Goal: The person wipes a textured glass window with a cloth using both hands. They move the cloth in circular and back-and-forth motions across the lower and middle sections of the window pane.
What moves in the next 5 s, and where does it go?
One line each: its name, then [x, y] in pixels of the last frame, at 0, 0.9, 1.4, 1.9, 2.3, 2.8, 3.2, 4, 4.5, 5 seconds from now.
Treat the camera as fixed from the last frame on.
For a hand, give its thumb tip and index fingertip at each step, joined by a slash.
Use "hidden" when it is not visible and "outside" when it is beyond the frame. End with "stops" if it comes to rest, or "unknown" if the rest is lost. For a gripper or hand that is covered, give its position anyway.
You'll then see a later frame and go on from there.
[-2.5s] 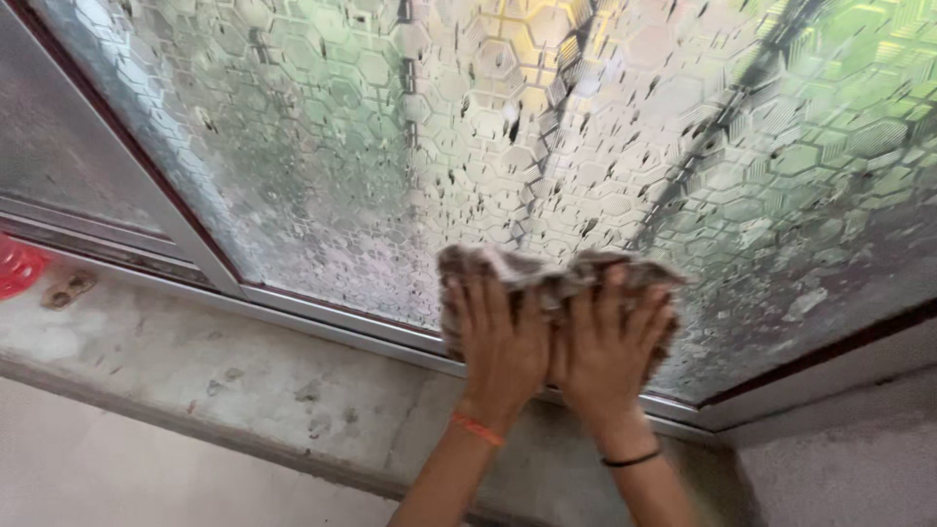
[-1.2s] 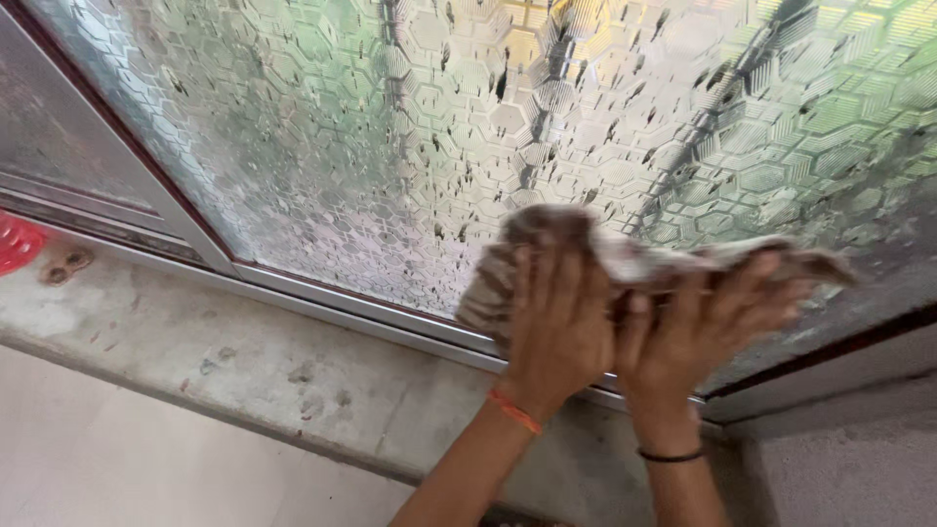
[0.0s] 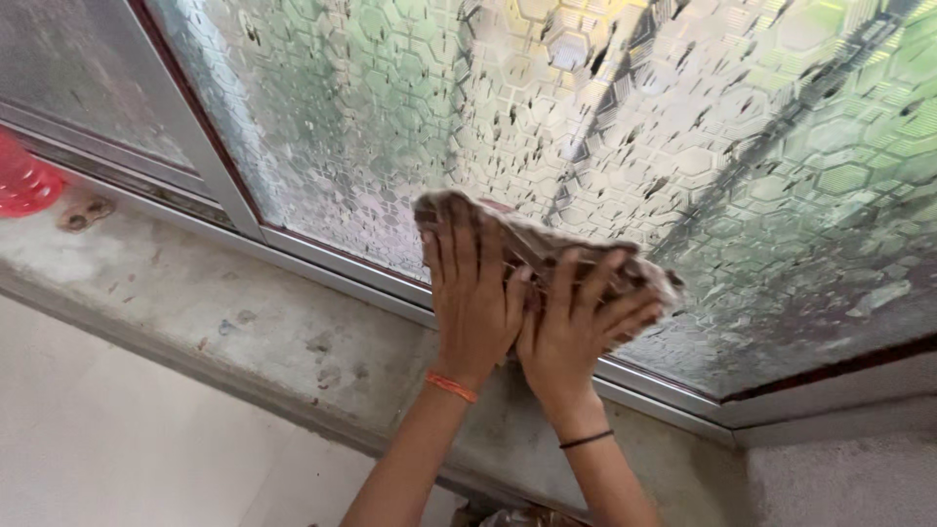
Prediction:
brown striped cloth: [539, 266] [440, 267] [404, 211] [409, 191] [349, 260] [246, 212] [401, 309] [611, 358] [611, 351] [544, 340]
left hand: [526, 275]/[493, 229] [413, 266]/[371, 231] [350, 212]/[307, 164] [346, 198]/[331, 160] [318, 254]/[295, 212] [282, 229]/[232, 187] [397, 326]/[369, 282] [574, 345]/[574, 317] [570, 349]/[567, 327] [525, 353]/[506, 301]
right hand: [537, 293]/[578, 259] [433, 273]/[435, 226] [386, 229]/[402, 173] [361, 205]/[387, 142] [327, 270]/[312, 215] [232, 228]/[192, 175] [412, 335]/[386, 293] [638, 349]/[688, 333] [631, 353]/[658, 334] [561, 361]/[579, 328]

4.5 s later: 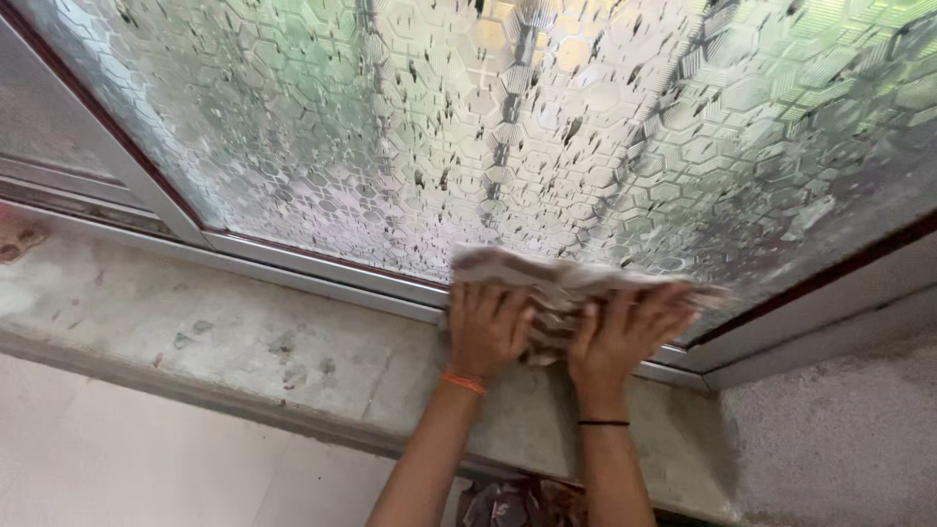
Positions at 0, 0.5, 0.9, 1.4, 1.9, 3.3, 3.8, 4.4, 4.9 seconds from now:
brown striped cloth: [568, 305] [495, 300] [577, 322] [638, 323] [564, 305] [598, 322] [611, 321] [553, 314] [533, 306]
left hand: [527, 309]/[521, 286] [473, 313]/[449, 262] [539, 340]/[540, 293] [585, 378]/[603, 331] [534, 333]/[533, 283] [546, 357]/[554, 305] [555, 349]/[563, 304] [502, 299]/[502, 283] [512, 313]/[500, 287]
right hand: [588, 304]/[613, 281] [518, 321]/[532, 285] [576, 321]/[627, 303] [625, 331]/[700, 313] [580, 311]/[615, 280] [614, 316]/[668, 301] [623, 318]/[683, 301] [606, 319]/[623, 290] [538, 332]/[556, 288]

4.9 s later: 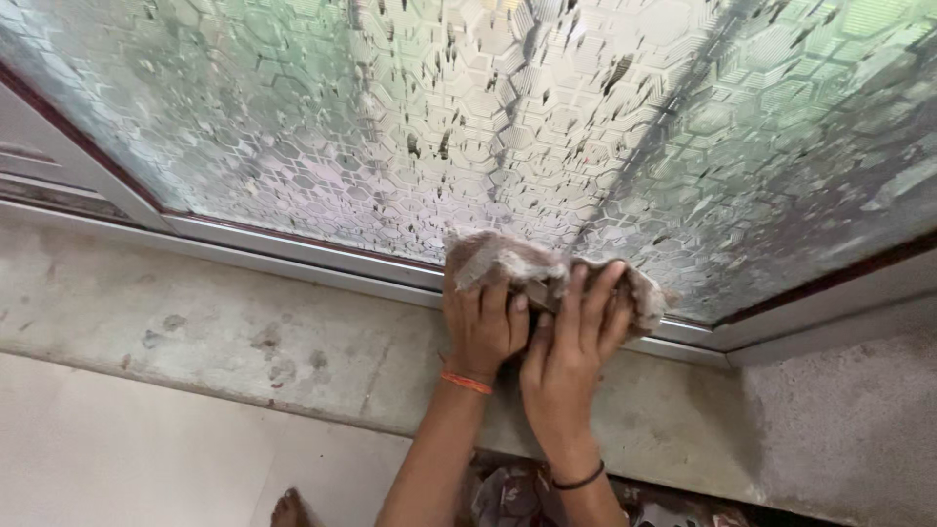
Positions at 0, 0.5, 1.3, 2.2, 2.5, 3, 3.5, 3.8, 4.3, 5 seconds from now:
brown striped cloth: [549, 285] [601, 303] [518, 266] [609, 292] [547, 271] [514, 270] [556, 293] [537, 286] [502, 281] [551, 265]
left hand: [523, 294]/[509, 265] [576, 321]/[568, 261] [493, 289]/[463, 240] [570, 334]/[555, 277] [537, 305]/[505, 243] [507, 294]/[473, 225] [541, 320]/[505, 243] [525, 325]/[491, 244] [488, 296]/[459, 228] [538, 279]/[524, 238]
right hand: [557, 316]/[580, 265] [585, 314]/[631, 276] [557, 295]/[571, 253] [605, 316]/[661, 291] [565, 300]/[582, 259] [551, 310]/[564, 268] [566, 296]/[596, 256] [561, 295]/[585, 258] [521, 307]/[527, 263] [571, 291]/[603, 254]

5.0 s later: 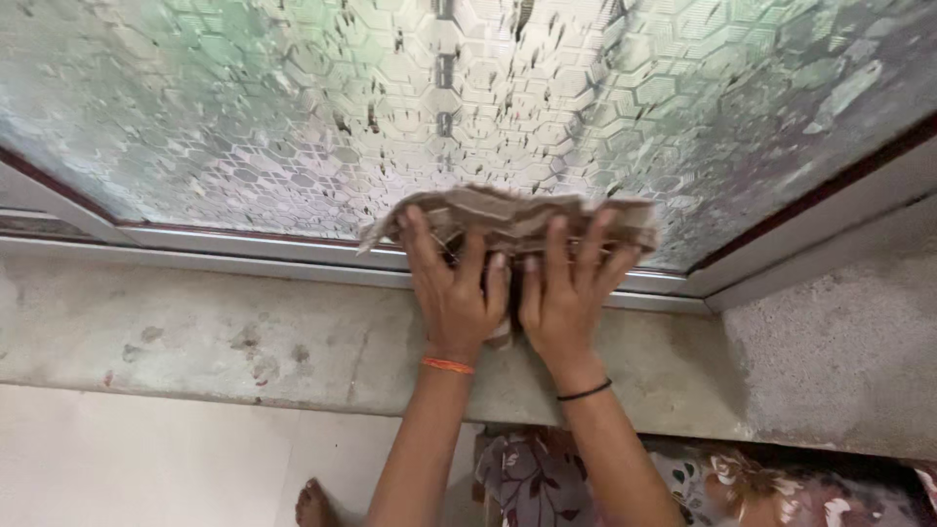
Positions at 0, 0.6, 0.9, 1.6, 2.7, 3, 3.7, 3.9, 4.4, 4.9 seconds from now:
brown striped cloth: [512, 242] [515, 265] [571, 261] [543, 264] [584, 270] [496, 261] [503, 253] [585, 266] [576, 268] [537, 256]
left hand: [500, 257]/[481, 218] [489, 269]/[494, 242] [535, 286]/[527, 246] [520, 271]/[475, 221] [552, 286]/[536, 254] [490, 257]/[471, 234] [492, 257]/[462, 213] [560, 302]/[560, 249] [553, 309]/[554, 253] [515, 280]/[503, 231]
right hand: [538, 265]/[562, 224] [539, 289]/[554, 239] [581, 277]/[632, 229] [555, 287]/[570, 241] [589, 272]/[666, 232] [502, 306]/[506, 254] [530, 281]/[536, 236] [589, 273]/[661, 248] [585, 265]/[644, 235] [552, 271]/[580, 230]

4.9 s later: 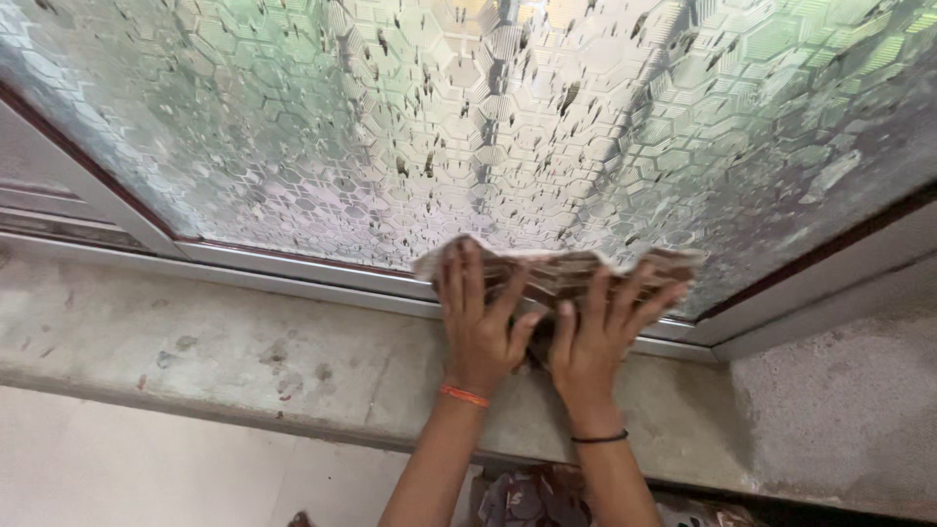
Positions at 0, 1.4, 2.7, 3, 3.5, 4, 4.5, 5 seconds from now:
brown striped cloth: [556, 290] [621, 308] [605, 302] [534, 285] [548, 295] [556, 282] [529, 214] [547, 269]
left hand: [536, 311]/[526, 265] [575, 338]/[582, 293] [580, 345]/[572, 299] [536, 320]/[520, 267] [524, 300]/[502, 268] [529, 299]/[513, 260] [500, 223]/[460, 179] [521, 260]/[494, 215]
right hand: [568, 305]/[598, 269] [618, 314]/[680, 283] [610, 335]/[650, 277] [545, 326]/[549, 275] [545, 310]/[559, 284] [545, 297]/[563, 271] [515, 216]/[528, 175] [538, 258]/[563, 232]

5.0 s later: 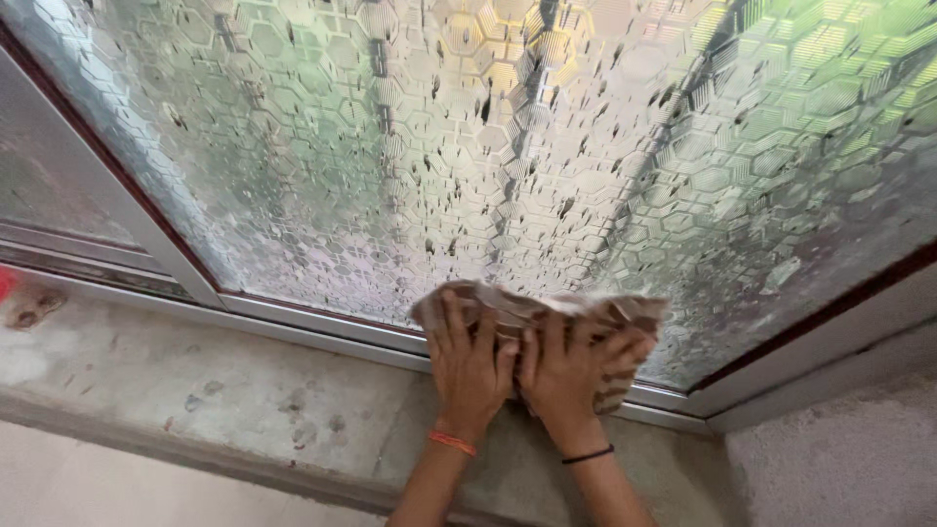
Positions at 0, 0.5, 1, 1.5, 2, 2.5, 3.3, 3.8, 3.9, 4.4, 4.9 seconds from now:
brown striped cloth: [542, 340] [570, 345] [642, 275] [578, 165] [514, 245] [548, 259] [480, 203] [540, 216] [502, 249] [629, 224] [630, 201]
left hand: [519, 332]/[499, 293] [550, 340]/[547, 298] [585, 281]/[588, 233] [540, 184]/[508, 117] [493, 240]/[486, 200] [510, 264]/[549, 222] [453, 206]/[465, 153] [520, 207]/[521, 147] [495, 241]/[491, 198] [618, 224]/[650, 169] [640, 208]/[675, 138]
right hand: [535, 330]/[556, 307] [563, 341]/[601, 318] [625, 272]/[692, 231] [574, 184]/[613, 111] [518, 245]/[531, 194] [535, 248]/[595, 207] [468, 196]/[493, 142] [581, 175]/[639, 116] [521, 222]/[558, 166] [649, 217]/[707, 175] [655, 213]/[747, 188]

